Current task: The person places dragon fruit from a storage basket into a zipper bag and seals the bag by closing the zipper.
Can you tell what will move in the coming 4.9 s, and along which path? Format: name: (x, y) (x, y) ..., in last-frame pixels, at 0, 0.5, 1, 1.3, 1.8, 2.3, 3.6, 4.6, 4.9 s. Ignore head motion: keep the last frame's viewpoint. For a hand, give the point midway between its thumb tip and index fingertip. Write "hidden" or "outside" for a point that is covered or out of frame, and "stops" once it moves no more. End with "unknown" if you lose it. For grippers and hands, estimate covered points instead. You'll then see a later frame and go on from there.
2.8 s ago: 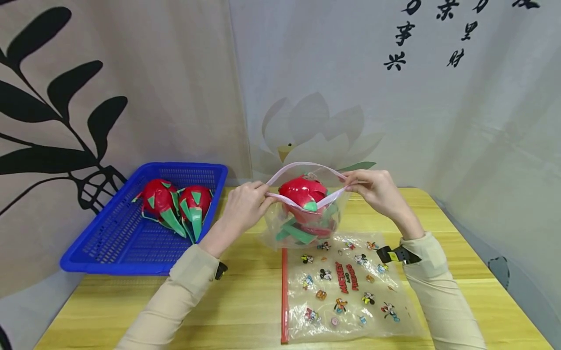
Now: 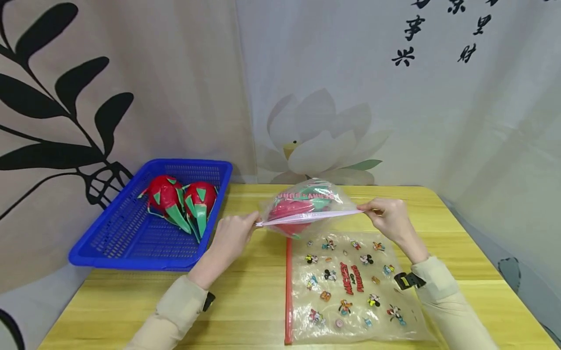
pink-zipper bag of dragon fruit: (305, 208) (308, 220) (311, 227) (313, 228) (312, 227) stops
left hand: (253, 223) (263, 248) (266, 258) (266, 262) (266, 263) (263, 264) (255, 259) stops
right hand: (357, 208) (356, 232) (332, 256) (290, 260) (270, 268) (268, 265) (297, 258) (352, 255) (364, 252)

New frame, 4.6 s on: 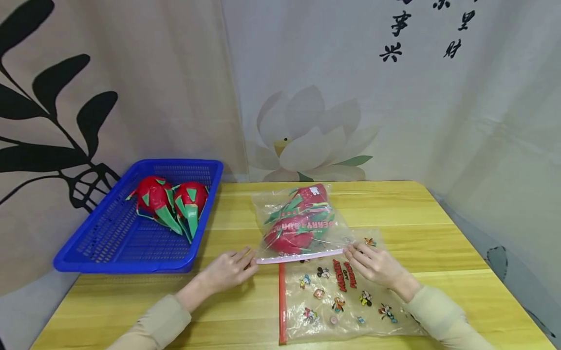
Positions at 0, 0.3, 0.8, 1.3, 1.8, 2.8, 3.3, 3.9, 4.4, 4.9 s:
pink-zipper bag of dragon fruit: (300, 224) (300, 223) (296, 223) (297, 223) (296, 221) (373, 203) (402, 205) (407, 211) stops
red-zipper cartoon bag: (342, 290) (342, 290) (342, 290) (342, 290) (342, 290) (342, 290) (342, 290) (342, 290) (338, 288) (311, 271)
left hand: (247, 261) (248, 262) (245, 250) (206, 227) (200, 230) stops
right hand: (343, 252) (355, 249) (319, 245) (292, 246) (290, 236) (365, 212) (389, 210) (363, 230) (286, 281) (273, 287)

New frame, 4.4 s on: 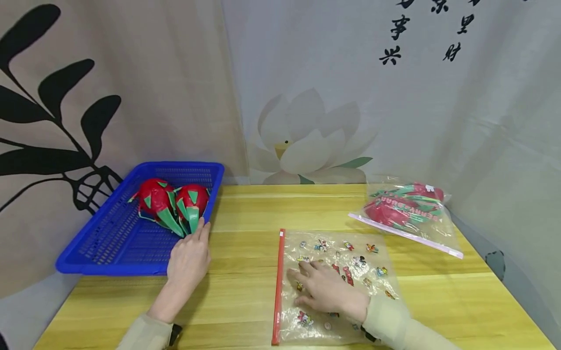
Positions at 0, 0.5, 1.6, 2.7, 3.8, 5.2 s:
red-zipper cartoon bag: (335, 286) (309, 269) (296, 232) (295, 219) (297, 217) (294, 214)
left hand: (201, 232) (202, 232) (204, 231) (260, 226) (266, 240) (260, 242)
right hand: (286, 284) (273, 290) (285, 243) (300, 215) (314, 191) (315, 189)

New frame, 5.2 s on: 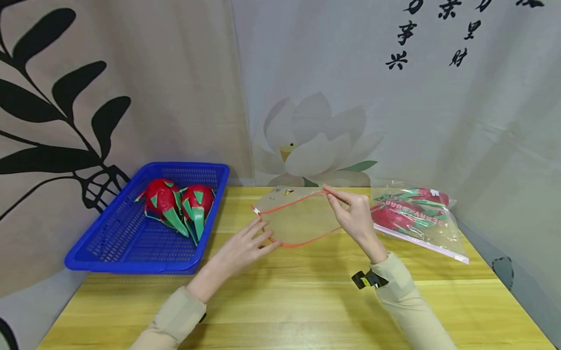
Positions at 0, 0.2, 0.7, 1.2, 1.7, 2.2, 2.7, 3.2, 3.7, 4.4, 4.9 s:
red-zipper cartoon bag: (300, 216) (300, 216) (299, 217) (295, 217) (296, 217) (297, 216) (300, 216) (301, 216) (301, 218) (316, 220) (300, 209)
toy dragon fruit: (198, 204) (198, 204) (198, 204) (198, 204) (202, 197) (201, 186) (207, 167) (222, 173) (246, 200) (289, 230) (298, 238)
left hand: (265, 243) (264, 247) (239, 209) (201, 192) (203, 197) (205, 192) (208, 177) (219, 185) (241, 212) (280, 237) (293, 249)

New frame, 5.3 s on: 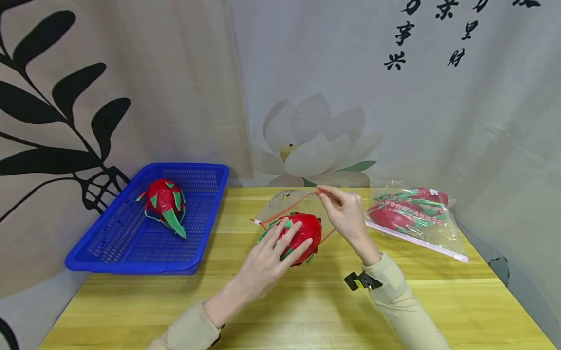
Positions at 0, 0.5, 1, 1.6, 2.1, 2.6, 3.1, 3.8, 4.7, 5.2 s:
red-zipper cartoon bag: (298, 209) (311, 214) (314, 215) (302, 215) (301, 217) (310, 223) (309, 224) (315, 217) (305, 232) (302, 232)
toy dragon fruit: (296, 237) (287, 226) (291, 225) (299, 233) (302, 228) (295, 225) (296, 232) (296, 230) (296, 253) (296, 253)
left hand: (294, 248) (284, 237) (290, 237) (295, 243) (296, 245) (292, 241) (291, 239) (281, 234) (267, 222) (224, 173)
right hand: (313, 192) (311, 205) (311, 200) (308, 202) (306, 203) (313, 197) (318, 190) (333, 171) stops

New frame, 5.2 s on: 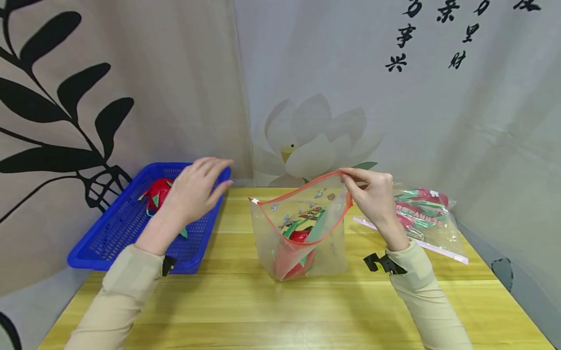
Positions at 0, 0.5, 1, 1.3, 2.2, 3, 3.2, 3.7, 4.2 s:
red-zipper cartoon bag: (303, 231) (302, 232) (301, 232) (301, 233) (302, 232) (303, 232) (303, 232) (304, 238) (305, 247)
toy dragon fruit: (161, 195) (169, 197) (172, 199) (178, 198) (182, 170) (238, 160) (256, 163) (295, 186) (305, 200)
left hand: (226, 172) (160, 175) (162, 184) (174, 190) (183, 168) (237, 169) (253, 176) (292, 209) (303, 226)
right hand: (336, 173) (332, 177) (333, 179) (334, 179) (337, 179) (335, 180) (332, 178) (328, 177) (326, 178)

